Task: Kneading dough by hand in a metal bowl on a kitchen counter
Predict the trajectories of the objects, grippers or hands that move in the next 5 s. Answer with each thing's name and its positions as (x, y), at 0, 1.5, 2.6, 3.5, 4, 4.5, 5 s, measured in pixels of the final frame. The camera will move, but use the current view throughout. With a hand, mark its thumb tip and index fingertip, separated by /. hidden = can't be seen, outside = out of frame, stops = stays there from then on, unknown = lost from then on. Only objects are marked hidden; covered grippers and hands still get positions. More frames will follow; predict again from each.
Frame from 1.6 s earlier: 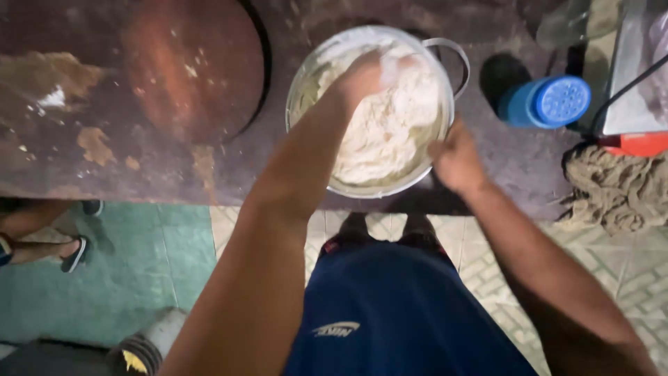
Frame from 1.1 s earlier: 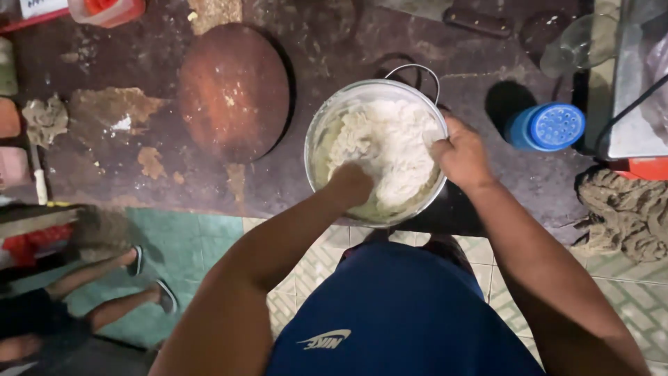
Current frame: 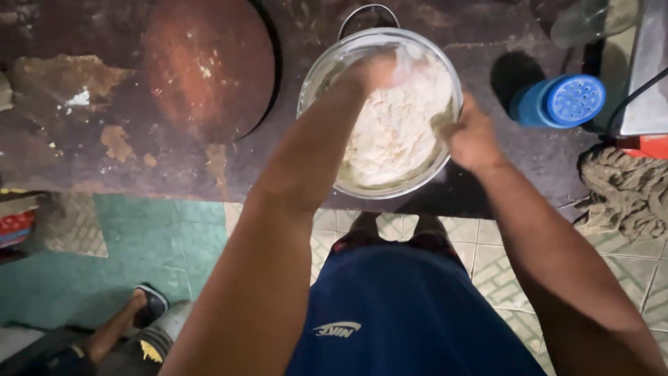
metal bowl with handles: (380, 113) (383, 125) (379, 116) (415, 102) (308, 135) (128, 202) (13, 238)
floury white dough: (391, 120) (395, 131) (386, 113) (395, 110) (292, 145) (93, 237) outside
left hand: (430, 76)/(422, 66) (425, 75)/(417, 82) (367, 141)/(365, 138) (381, 149)/(373, 142) (292, 169)/(288, 165) (92, 240)/(101, 239) outside
right hand: (440, 128)/(443, 99) (435, 142)/(441, 114) (434, 113)/(458, 74) (455, 150)/(461, 148) (341, 167)/(331, 139) (148, 226)/(140, 209) outside/(5, 233)

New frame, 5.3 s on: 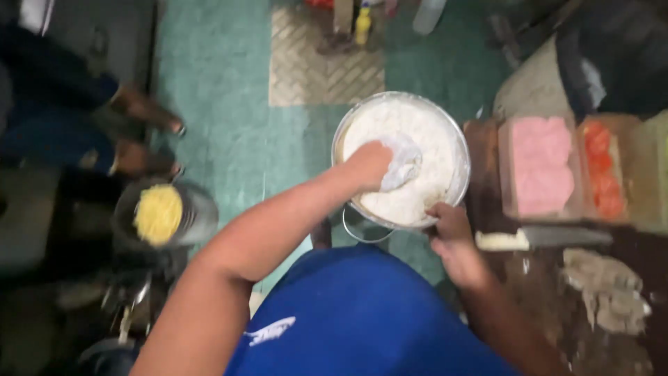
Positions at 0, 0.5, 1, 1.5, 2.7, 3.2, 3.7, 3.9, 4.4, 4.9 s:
metal bowl with handles: (401, 161) (467, 11) outside outside outside stops
floury white dough: (405, 161) (465, 26) outside outside outside outside outside outside outside outside
left hand: (397, 180)/(389, 174) (438, 43)/(434, 43) outside outside outside outside outside outside outside outside
right hand: (429, 214)/(430, 210) (472, 63)/(477, 71) outside outside outside outside outside outside outside outside

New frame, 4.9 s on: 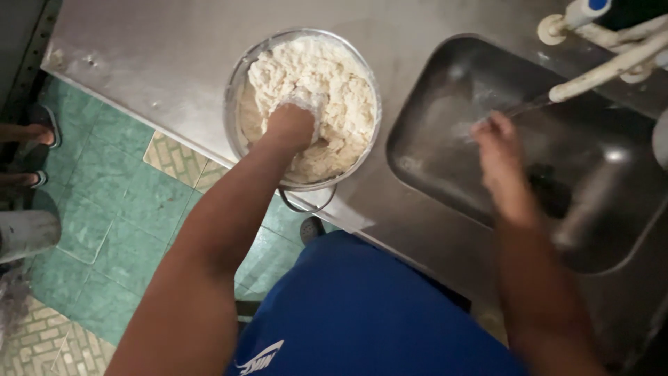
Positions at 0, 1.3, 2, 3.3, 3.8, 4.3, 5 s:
metal bowl with handles: (303, 110) (514, 143) (388, 130) (373, 138) (381, 142) (374, 141) (369, 142)
floury white dough: (312, 104) (500, 138) (384, 120) (368, 133) (360, 133) stops
left hand: (306, 129)/(300, 130) (478, 156)/(469, 156) (357, 131)/(349, 128) (354, 137)/(348, 125) (351, 174)/(342, 163) (351, 133)/(345, 134) (349, 153)/(343, 151)
right hand: (474, 127)/(488, 115) (483, 200)/(477, 203) (407, 189)/(409, 187) (399, 178)/(410, 157) (407, 173)/(423, 132) (400, 169)/(415, 138) (400, 161)/(416, 130)

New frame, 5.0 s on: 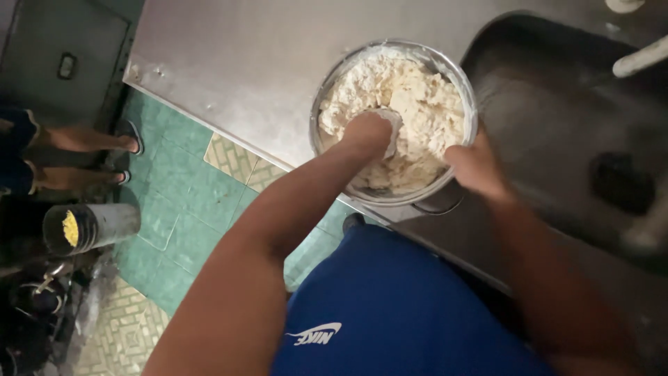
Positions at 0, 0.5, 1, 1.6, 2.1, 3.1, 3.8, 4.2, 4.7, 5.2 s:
metal bowl with handles: (394, 123) (390, 126) (395, 133) (395, 124) (518, 134) (390, 129) (374, 138) (370, 136) (366, 134) (361, 139)
floury white dough: (399, 121) (395, 127) (388, 134) (397, 118) (516, 128) (399, 127) (390, 142) (377, 138) (374, 134) (373, 141)
left hand: (386, 144)/(380, 142) (391, 119)/(393, 105) (387, 179)/(381, 176) (407, 139)/(403, 137) (504, 169)/(498, 168) (370, 153)/(366, 147) (388, 117)/(391, 113) (338, 180)/(336, 176) (365, 138)/(361, 137) (366, 110)/(367, 92)
right hand: (433, 146)/(452, 114) (450, 132)/(466, 112) (457, 123)/(472, 105) (420, 165)/(434, 158) (507, 202)/(507, 210) (396, 187)/(409, 180) (412, 169)/(436, 144) (411, 162)/(431, 135) (416, 141)/(440, 115) (411, 165)/(435, 132)

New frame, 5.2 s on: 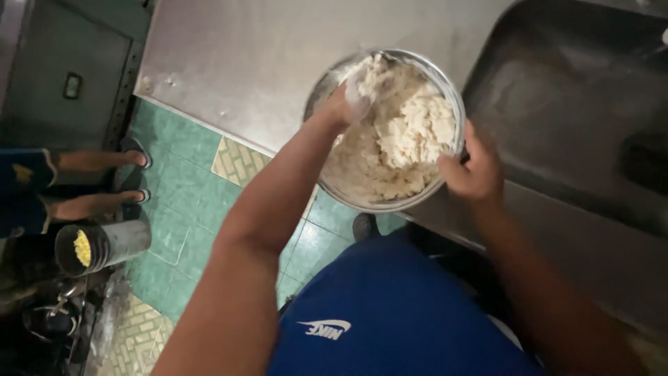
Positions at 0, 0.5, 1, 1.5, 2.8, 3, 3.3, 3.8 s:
metal bowl with handles: (384, 131) (384, 129) (385, 123) (388, 120) (387, 122) (392, 118) (444, 114) (566, 105)
floury white dough: (391, 134) (392, 129) (402, 124) (391, 116) (411, 126) (415, 120) (456, 118) (575, 116)
left hand: (382, 102)/(381, 84) (357, 159)/(353, 164) (378, 141)/(378, 130) (376, 150)/(368, 147) (390, 123)/(384, 123) (394, 109)/(390, 112) (444, 117)/(437, 114) (551, 117)/(542, 116)
right hand: (440, 153)/(462, 116) (446, 89)/(447, 69) (448, 95)/(449, 80) (441, 149)/(476, 127) (413, 166)/(449, 158) (400, 168)/(419, 164) (458, 183)/(454, 184) (556, 184)/(556, 194)

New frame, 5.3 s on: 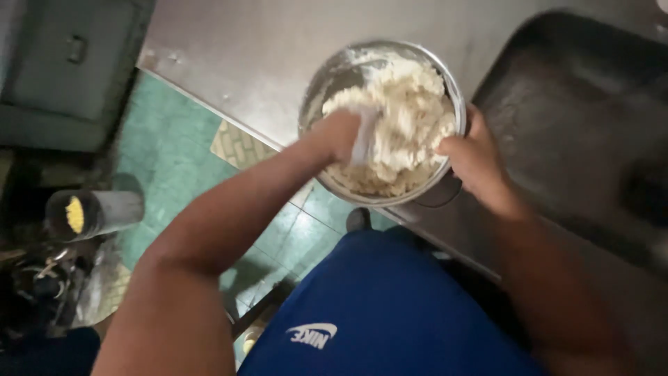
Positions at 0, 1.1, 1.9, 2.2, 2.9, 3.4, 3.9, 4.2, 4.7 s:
metal bowl with handles: (382, 123) (381, 126) (375, 122) (372, 127) (382, 126) (392, 115) (384, 122) (385, 120) (391, 117)
floury white dough: (395, 125) (385, 126) (385, 134) (384, 140) (389, 128) (400, 118) (396, 134) (397, 120) (398, 120)
left hand: (359, 151)/(355, 145) (356, 133)/(351, 132) (368, 154)/(360, 167) (375, 147)/(375, 143) (376, 121)/(367, 117) (381, 132)/(369, 135) (380, 155)/(371, 147) (378, 146)/(372, 140) (375, 128)/(390, 97)
right hand: (436, 143)/(459, 105) (440, 160)/(467, 133) (447, 94)/(438, 73) (434, 99)/(435, 73) (408, 172)/(436, 146) (454, 115)/(455, 76) (444, 113)/(440, 87) (444, 107)/(442, 77) (409, 163)/(444, 132)

